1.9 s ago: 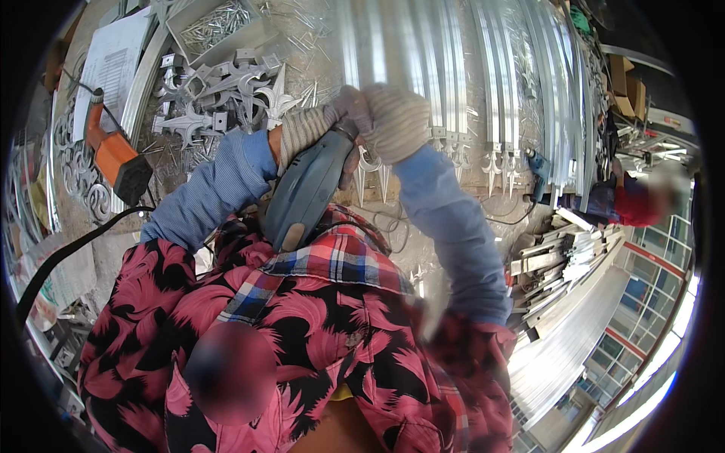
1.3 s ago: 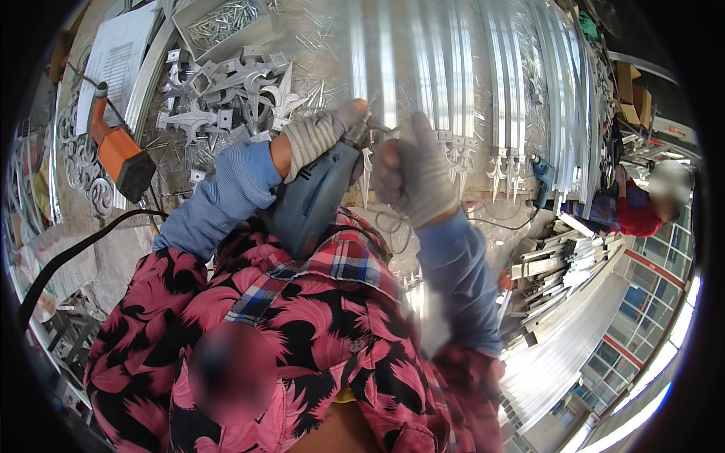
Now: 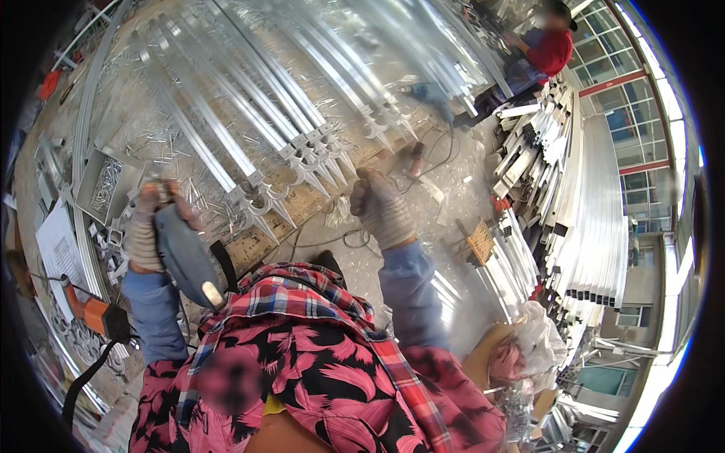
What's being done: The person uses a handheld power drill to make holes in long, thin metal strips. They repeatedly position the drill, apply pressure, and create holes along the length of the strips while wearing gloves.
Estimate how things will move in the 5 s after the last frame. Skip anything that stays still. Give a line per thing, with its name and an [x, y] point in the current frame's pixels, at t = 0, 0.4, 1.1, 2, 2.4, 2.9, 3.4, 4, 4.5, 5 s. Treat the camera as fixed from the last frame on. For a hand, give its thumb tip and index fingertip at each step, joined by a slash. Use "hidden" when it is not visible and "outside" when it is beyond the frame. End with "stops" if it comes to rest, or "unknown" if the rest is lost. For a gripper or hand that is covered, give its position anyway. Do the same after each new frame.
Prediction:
grey-blue power drill: [187, 251] [270, 217] [437, 251] [398, 245] [220, 241] [179, 205] [169, 222] [199, 191] stops
bright blue power drill: [431, 96] [431, 96] [431, 96] [431, 96] [431, 96] [431, 96] [431, 96] [431, 96] [429, 95] [405, 103]
left hand: [147, 184]/[177, 189] [208, 93]/[250, 83] [480, 213]/[460, 210] [423, 191]/[413, 198] [216, 170]/[189, 168] [163, 155]/[143, 170] [138, 174]/[129, 184] [275, 103]/[268, 105] [431, 132]/[427, 140] [390, 95]/[389, 111]
right hand: [376, 174]/[363, 175] [450, 214]/[437, 213] [483, 197]/[471, 187] [461, 176]/[451, 173] [470, 197]/[464, 193] [463, 169]/[457, 166] [461, 143]/[454, 138] [470, 126]/[460, 117] [460, 121]/[454, 123] [427, 111]/[422, 112]

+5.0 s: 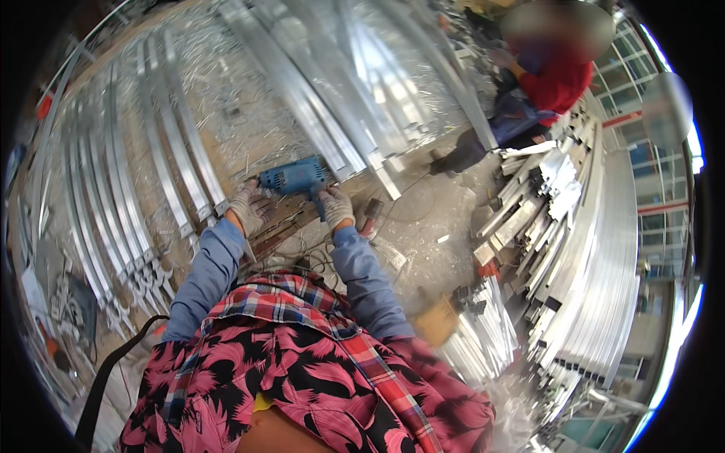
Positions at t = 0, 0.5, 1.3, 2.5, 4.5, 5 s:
bright blue power drill: [294, 178] [292, 180] [262, 209] [255, 216] [264, 217] [281, 202]
left hand: [253, 179]/[264, 194] [252, 169]/[266, 174] [218, 192]/[234, 199] [216, 200]/[229, 201] [223, 200]/[239, 202] [233, 158]/[250, 159]
right hand: [319, 191]/[317, 189] [436, 184]/[434, 181] [434, 149]/[433, 149] [443, 121]/[444, 121] [428, 117]/[424, 114] [460, 119]/[460, 114]

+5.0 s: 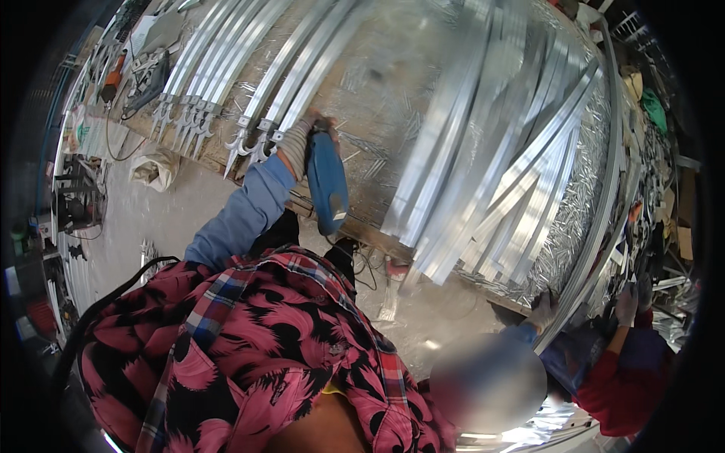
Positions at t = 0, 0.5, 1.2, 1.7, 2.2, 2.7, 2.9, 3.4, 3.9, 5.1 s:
bright blue power drill: [326, 179] [282, 216] [213, 178] [214, 180] [220, 186] [231, 205] [234, 209] [239, 218] [269, 214] [277, 198]
metal chuck key: hidden [440, 288] [395, 274] [343, 256] [260, 191] [290, 218] [311, 219] [367, 243] [388, 203] [400, 153]
left hand: [318, 107]/[334, 122] [328, 155]/[349, 193] [256, 134]/[275, 181] [253, 114]/[270, 169] [258, 123]/[282, 180] [275, 156]/[297, 207] [284, 162]/[301, 209] [303, 181]/[305, 222] [339, 161]/[326, 206] [336, 123]/[341, 171]
right hand: [545, 293]/[550, 289] [441, 294]/[450, 276] [337, 269]/[360, 255] [319, 250]/[330, 242] [253, 186]/[276, 183] [270, 206]/[296, 211] [296, 209]/[307, 216] [341, 205]/[357, 196] [364, 165]/[370, 202] [375, 125]/[387, 139]

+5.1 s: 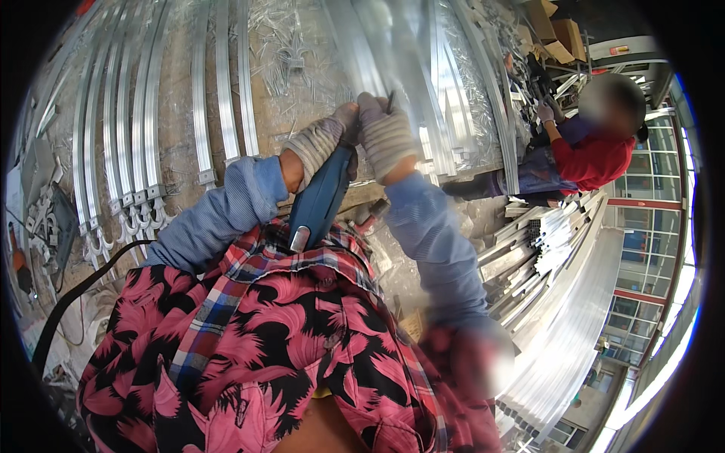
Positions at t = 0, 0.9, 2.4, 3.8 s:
bright blue power drill: [322, 195] [299, 193] [265, 154] [328, 183]
metal chuck key: [389, 104] hidden hidden [421, 117]
left hand: [348, 102]/[357, 139] [319, 87]/[338, 126] [285, 45]/[310, 76] [399, 81]/[396, 121]
right hand: [366, 93]/[363, 103] [324, 78]/[334, 85] [292, 34]/[318, 27] [430, 86]/[400, 132]

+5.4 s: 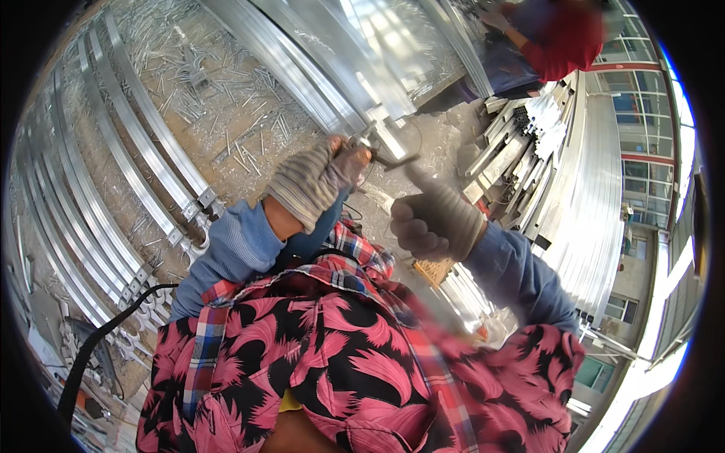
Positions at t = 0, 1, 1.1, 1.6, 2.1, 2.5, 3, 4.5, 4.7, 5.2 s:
bright blue power drill: [317, 230] [300, 254] [292, 235] [265, 204] [252, 209] [254, 206] [267, 212] [261, 205] [262, 197] [331, 132]
metal chuck key: [391, 161] hidden hidden hidden [268, 124] [276, 122] [291, 126] hidden hidden hidden
left hand: [373, 160]/[362, 155] [357, 192]/[337, 177] [315, 161]/[320, 153] [248, 119]/[275, 133] [222, 132]/[258, 146] [220, 132]/[261, 142] [247, 128]/[277, 147] [266, 119]/[287, 131] [256, 112]/[271, 132] [278, 55]/[298, 65]
right hand: [408, 159]/[406, 209] [337, 170]/[341, 176] [313, 158]/[314, 154] [251, 112]/[270, 101] [240, 110]/[233, 120] [249, 107]/[246, 108] [309, 96]/[314, 153] [272, 126]/[297, 118] [306, 109]/[320, 117] [325, 172]/[316, 180]

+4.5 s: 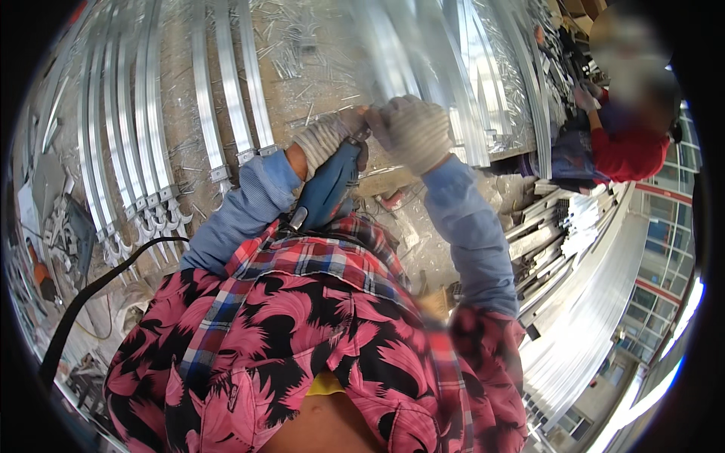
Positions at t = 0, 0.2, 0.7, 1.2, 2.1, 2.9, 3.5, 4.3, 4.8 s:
bright blue power drill: [327, 185] [328, 178] [422, 151] [381, 193] [377, 222] [394, 218] [377, 214] [396, 261] [392, 255]
metal chuck key: hidden hidden hidden hidden [458, 139] hidden hidden [464, 232] [468, 246]
left hand: [371, 111]/[380, 131] [361, 100]/[364, 124] [411, 61]/[420, 78] [411, 111]/[426, 133] [418, 147]/[432, 172] [430, 158]/[442, 173] [410, 131]/[418, 162] [449, 250]/[446, 221] [447, 273]/[442, 234]
right hand: [367, 119]/[390, 123] [403, 119]/[409, 132] [392, 183]/[380, 186] [428, 174]/[423, 166] [444, 142]/[433, 159] [455, 134]/[437, 161] [422, 115]/[424, 104] [455, 204]/[460, 249] [457, 219]/[445, 270]

